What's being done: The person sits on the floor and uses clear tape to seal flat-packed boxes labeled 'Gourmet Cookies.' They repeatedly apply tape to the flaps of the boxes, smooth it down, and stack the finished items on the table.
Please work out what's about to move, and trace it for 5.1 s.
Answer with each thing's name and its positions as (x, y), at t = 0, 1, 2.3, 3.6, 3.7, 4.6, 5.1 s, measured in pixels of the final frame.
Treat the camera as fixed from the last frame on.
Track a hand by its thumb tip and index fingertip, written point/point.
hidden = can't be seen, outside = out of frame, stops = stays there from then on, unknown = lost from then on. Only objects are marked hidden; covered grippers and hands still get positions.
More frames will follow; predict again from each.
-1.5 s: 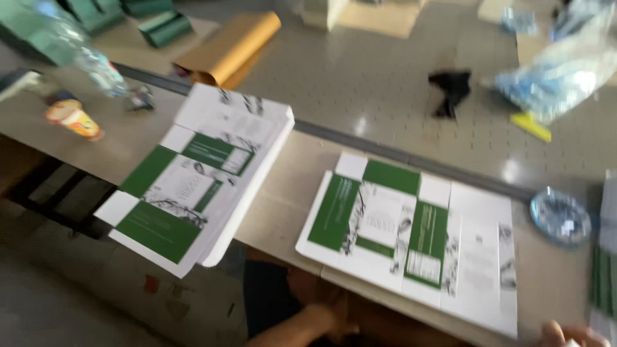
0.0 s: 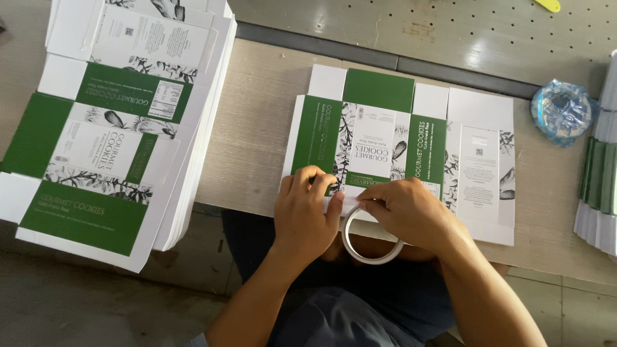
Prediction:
white tape roll: (372, 234) (414, 242) (413, 247) (503, 254) (504, 255) (529, 263) (534, 268)
left hand: (341, 199)/(335, 189) (343, 200)/(333, 185) (379, 214)/(372, 179) (464, 224)/(455, 192) (462, 224)/(457, 190) (459, 223)/(471, 195) (496, 234)/(504, 203)
right hand: (367, 206)/(360, 208) (403, 222)/(380, 215) (415, 230)/(404, 228) (487, 228)/(473, 225) (491, 230)/(477, 224) (508, 241)/(490, 234) (534, 245)/(529, 244)

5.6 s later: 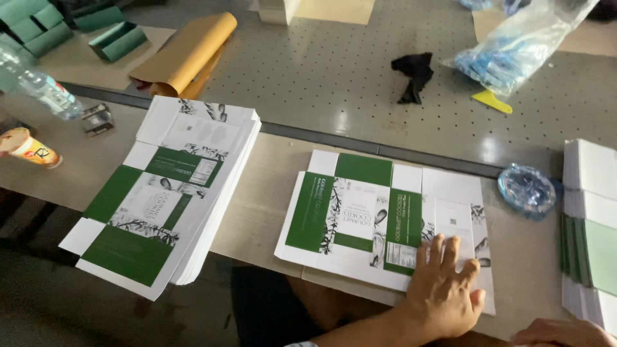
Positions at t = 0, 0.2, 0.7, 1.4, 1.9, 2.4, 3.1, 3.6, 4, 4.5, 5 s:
white tape roll: (518, 308) (519, 299) (480, 208) (476, 209) (473, 214) (469, 212) (480, 212) (484, 218) (485, 214) (485, 216) (494, 215)
left hand: (483, 302)/(473, 268) (487, 308)/(478, 267) (475, 290)/(469, 257) (421, 184)/(424, 182) (425, 188)/(425, 189) (425, 188)/(425, 186) (428, 193)/(424, 187) (428, 195)/(426, 188) (427, 194)/(426, 188) (460, 200)/(459, 173) (466, 198)/(459, 165)
right hand: (525, 344)/(513, 346) (524, 281)/(508, 278) (482, 187)/(470, 193) (463, 195)/(460, 193) (452, 199)/(447, 196) (449, 196)/(444, 195) (459, 192)/(461, 199) (460, 199)/(474, 204) (461, 198)/(474, 202) (463, 195)/(473, 199) (495, 199)/(488, 199)

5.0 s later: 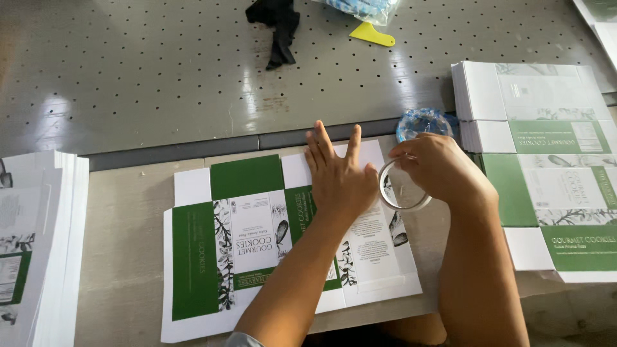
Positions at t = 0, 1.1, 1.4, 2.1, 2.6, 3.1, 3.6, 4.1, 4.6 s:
white tape roll: (405, 184) (367, 181) (204, 272) (180, 291) (181, 291) (179, 295) hidden hidden hidden
left hand: (372, 175)/(356, 136) (191, 309)/(182, 277) outside outside/(150, 337) (161, 344)/(158, 337) (165, 343)/(163, 332) (160, 346)/(159, 337) (159, 346)/(159, 337) (155, 346)/(154, 338)
right hand: (402, 166)/(395, 166) (370, 171)/(364, 164) (199, 279)/(206, 278) (156, 316)/(166, 312) (157, 312)/(167, 309) (152, 315)/(162, 308) (156, 246)/(165, 235) (175, 229)/(183, 216) (177, 229)/(188, 213)

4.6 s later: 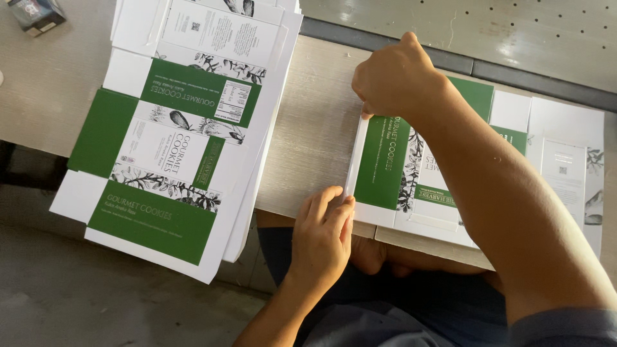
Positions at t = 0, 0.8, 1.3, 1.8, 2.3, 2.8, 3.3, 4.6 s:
white tape roll: hidden (399, 99) (417, 142) (435, 187) (454, 232) (445, 245) (451, 256) (466, 284)
left hand: (349, 213)/(352, 206) (366, 143)/(366, 125) (361, 146)/(369, 117) (359, 146)/(364, 128) (363, 143)/(371, 122) (364, 170)/(348, 113) (351, 205)/(326, 164) (133, 272)/(73, 264)
right hand: (364, 121)/(385, 108) (371, 101)/(372, 89) (366, 86)/(360, 98) (325, 60)/(327, 73) (463, 217)/(452, 204) (431, 248)/(424, 215) (440, 251)/(422, 219) (489, 277)/(474, 265)

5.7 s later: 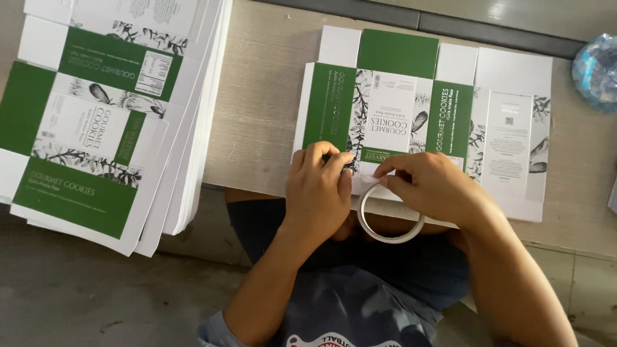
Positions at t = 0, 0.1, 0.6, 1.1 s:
white tape roll: (390, 211) (391, 211) (389, 209) (434, 213)
left hand: (348, 176)/(350, 163) (347, 175)/(349, 163) (362, 178)/(350, 165) (358, 176)/(349, 164)
right hand: (389, 186)/(379, 185) (388, 186)/(379, 184) (385, 179)/(377, 184) (426, 196)/(396, 193)

